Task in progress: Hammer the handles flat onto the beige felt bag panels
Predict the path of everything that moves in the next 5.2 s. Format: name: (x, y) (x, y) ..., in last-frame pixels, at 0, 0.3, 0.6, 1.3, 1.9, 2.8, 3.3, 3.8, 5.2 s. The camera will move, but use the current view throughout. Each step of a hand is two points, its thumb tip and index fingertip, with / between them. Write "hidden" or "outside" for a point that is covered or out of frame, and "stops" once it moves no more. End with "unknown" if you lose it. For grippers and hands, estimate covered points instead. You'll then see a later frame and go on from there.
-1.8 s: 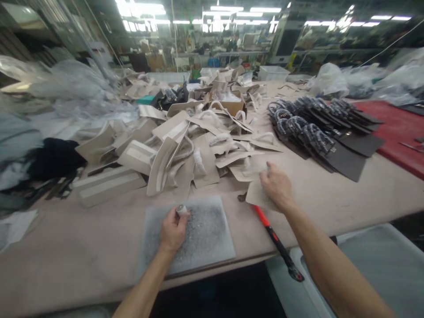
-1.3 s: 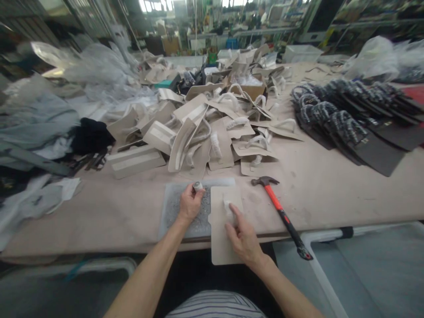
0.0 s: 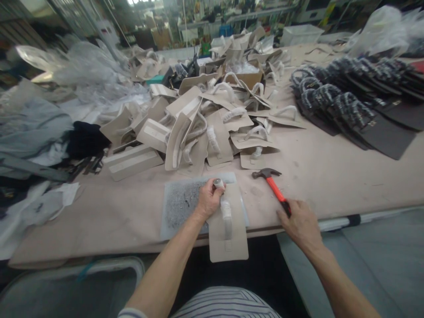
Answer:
red and black claw hammer: (281, 200) (281, 209) (279, 200) (268, 204) (273, 202) (283, 203) (283, 203) (278, 199) (260, 211)
small metal punch with white wrap: (218, 184) (223, 185) (224, 189) (224, 189) (224, 189) (188, 170) (216, 181) (217, 181) (223, 190)
beige felt panel with handle: (227, 223) (227, 223) (227, 223) (227, 223) (227, 223) (222, 210) (227, 219) stops
left hand: (223, 188)/(222, 183) (226, 190)/(227, 187) (226, 193)/(228, 190) (225, 194)/(227, 192) (225, 194)/(229, 191) (198, 171)/(195, 170) (222, 184)/(220, 179) (223, 185)/(222, 183) (225, 193)/(227, 190)
right hand: (281, 207)/(285, 202) (275, 208)/(277, 207) (270, 194)/(273, 202) (270, 205)/(275, 214) (270, 206)/(276, 214) (236, 208)/(235, 203) (222, 217)/(223, 204) (263, 198)/(268, 193) (259, 208)/(265, 216)

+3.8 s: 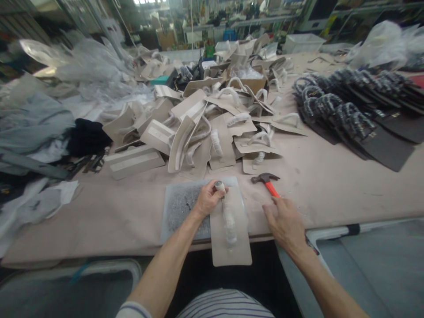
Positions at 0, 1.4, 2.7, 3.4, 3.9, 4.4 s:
red and black claw hammer: (281, 207) (265, 219) (277, 206) stops
small metal punch with white wrap: (220, 186) (226, 196) (196, 194) hidden hidden (200, 193)
beige felt panel with handle: (256, 144) (256, 144) (256, 144) (256, 144) (262, 145) (268, 145)
left hand: (227, 190)/(225, 188) (228, 199)/(230, 196) (201, 195)/(198, 189) unknown
right hand: (266, 205)/(271, 200) (264, 217)/(269, 225) unknown

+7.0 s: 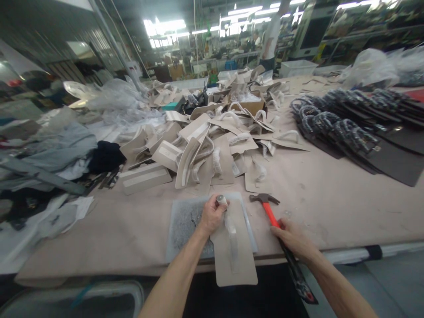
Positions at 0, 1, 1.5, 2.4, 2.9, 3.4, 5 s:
red and black claw hammer: (281, 238) (259, 222) (282, 224) (291, 231) (287, 227) hidden (288, 226)
small metal punch with white wrap: (221, 201) (225, 209) (228, 204) (224, 200) (222, 202) (224, 202) (228, 207)
beige felt panel with handle: (233, 240) (233, 240) (233, 240) (235, 245) (235, 244) (235, 244) (238, 249)
left hand: (228, 204)/(226, 200) (229, 210)/(231, 208) (231, 211)/(231, 207) (232, 206)/(228, 198) (229, 205)/(227, 202) (230, 207)/(229, 205) (233, 214)/(232, 209)
right hand: (272, 227)/(275, 229) (259, 214)/(264, 223) (268, 221)/(265, 208) (228, 235)/(232, 228) (275, 221)/(281, 219) unknown

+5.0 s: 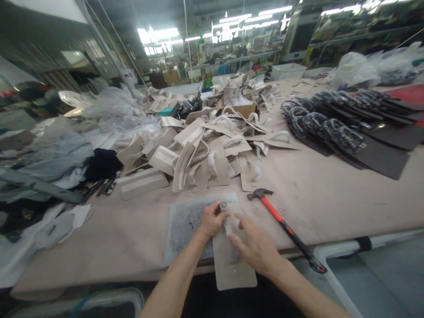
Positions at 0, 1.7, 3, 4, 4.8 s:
small metal punch with white wrap: (224, 208) (193, 211) (194, 209) (218, 204) (223, 205)
beige felt panel with handle: (254, 174) (254, 174) (230, 240) (235, 246) (235, 246)
left hand: (229, 213)/(228, 209) (198, 213)/(199, 208) (199, 210)/(197, 207) (227, 207)/(224, 204) (227, 210)/(228, 206)
right hand: (233, 231)/(235, 216) (189, 205)/(187, 195) (230, 247)/(227, 231) (260, 229)/(261, 222) (275, 230)/(274, 229)

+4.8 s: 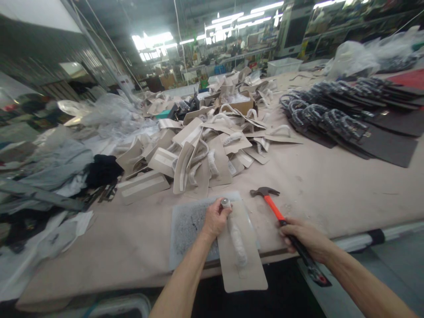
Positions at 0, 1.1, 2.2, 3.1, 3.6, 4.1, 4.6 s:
red and black claw hammer: (287, 228) (271, 220) (287, 220) (287, 220) (286, 220) (284, 230) (295, 217)
small metal punch with white wrap: (225, 204) (227, 207) (207, 181) (228, 206) (229, 208) (235, 214) (235, 214)
beige felt panel with handle: (240, 246) (240, 246) (229, 237) (241, 247) (244, 255) stops
left hand: (230, 209)/(231, 206) (230, 213)/(232, 211) (218, 185)/(213, 180) (234, 211)/(233, 207) (236, 213)/(235, 210) (237, 219)/(239, 218) (238, 219)/(239, 218)
right hand: (281, 227)/(279, 227) (268, 225)/(275, 232) (242, 231)/(238, 231) (232, 239)/(234, 229) (279, 222)/(283, 218) (272, 216)/(274, 223) (287, 219)/(298, 230)

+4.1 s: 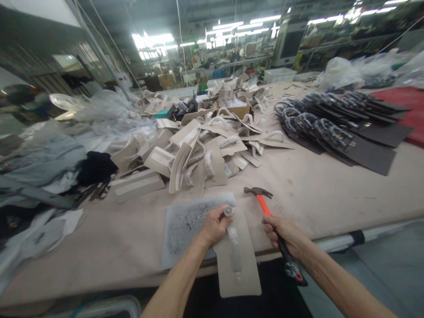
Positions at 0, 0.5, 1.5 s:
red and black claw hammer: (274, 228) (285, 214) (277, 220)
right hand: (264, 215)/(266, 221) (277, 216)/(287, 227) (249, 227)/(249, 214)

